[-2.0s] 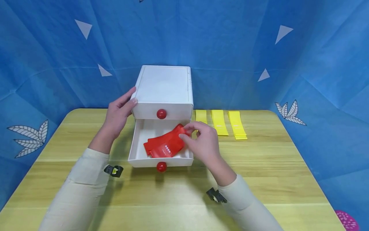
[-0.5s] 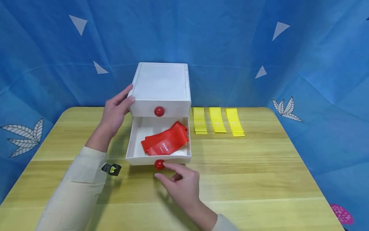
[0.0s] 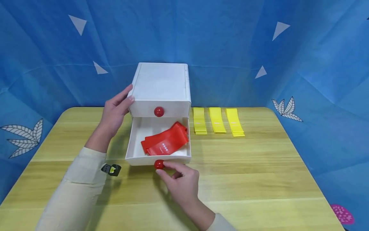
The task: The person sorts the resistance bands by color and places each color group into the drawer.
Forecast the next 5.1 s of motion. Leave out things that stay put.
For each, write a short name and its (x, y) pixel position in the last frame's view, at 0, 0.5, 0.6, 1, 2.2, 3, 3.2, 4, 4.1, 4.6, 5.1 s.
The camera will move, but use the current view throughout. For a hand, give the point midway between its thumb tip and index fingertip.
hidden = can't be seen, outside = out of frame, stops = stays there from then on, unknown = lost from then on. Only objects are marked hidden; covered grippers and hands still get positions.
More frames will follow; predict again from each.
white middle drawer with red knob: (159, 147) (159, 144) (159, 142) (159, 136) (161, 125) stops
right hand: (160, 166) (161, 159) (161, 157) (161, 147) (163, 128) (167, 135) (166, 136) (162, 136) (162, 136) (162, 138) (162, 148)

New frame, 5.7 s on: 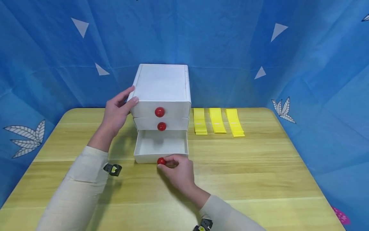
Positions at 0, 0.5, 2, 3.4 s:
right hand: (161, 163) (161, 174) (194, 157) (203, 100)

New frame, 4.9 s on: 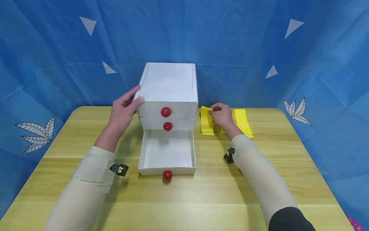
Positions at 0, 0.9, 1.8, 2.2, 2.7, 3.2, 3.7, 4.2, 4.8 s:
yellow resistance band: (206, 121) (212, 120) (208, 123) (183, 136) (153, 155) (163, 153) (168, 154) (171, 155) (173, 153)
right hand: (211, 111) (221, 110) (223, 116) (193, 128) (161, 147) (170, 143) (176, 141) (185, 140) (214, 126)

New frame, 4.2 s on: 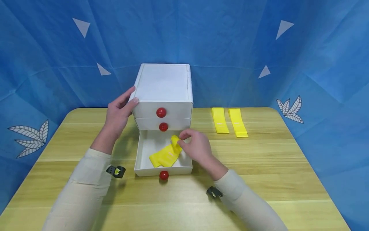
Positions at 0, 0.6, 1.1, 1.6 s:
right hand: (181, 140) (209, 125) (221, 109) (220, 104)

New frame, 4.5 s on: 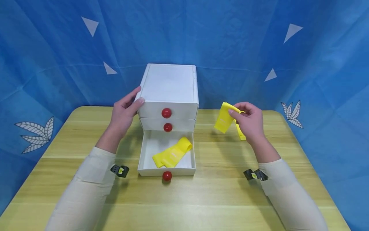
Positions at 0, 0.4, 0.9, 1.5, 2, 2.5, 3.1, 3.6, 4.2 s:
yellow resistance band: (225, 118) (209, 126) (172, 145) (158, 154) (166, 153) (171, 153) stops
right hand: (231, 109) (218, 117) (178, 134) (162, 145) (172, 142) (181, 139) (215, 125) (232, 111) (240, 108)

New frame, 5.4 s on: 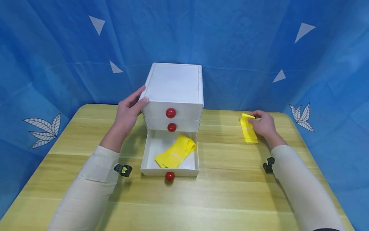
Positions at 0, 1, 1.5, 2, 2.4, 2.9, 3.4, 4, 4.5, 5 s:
yellow resistance band: (248, 129) (249, 131) (237, 132) (197, 138) (165, 155) (166, 154) (175, 151) (179, 150) stops
right hand: (250, 117) (255, 122) (245, 122) (207, 128) (171, 147) (174, 144) (185, 141) (190, 151) (179, 174) (172, 178)

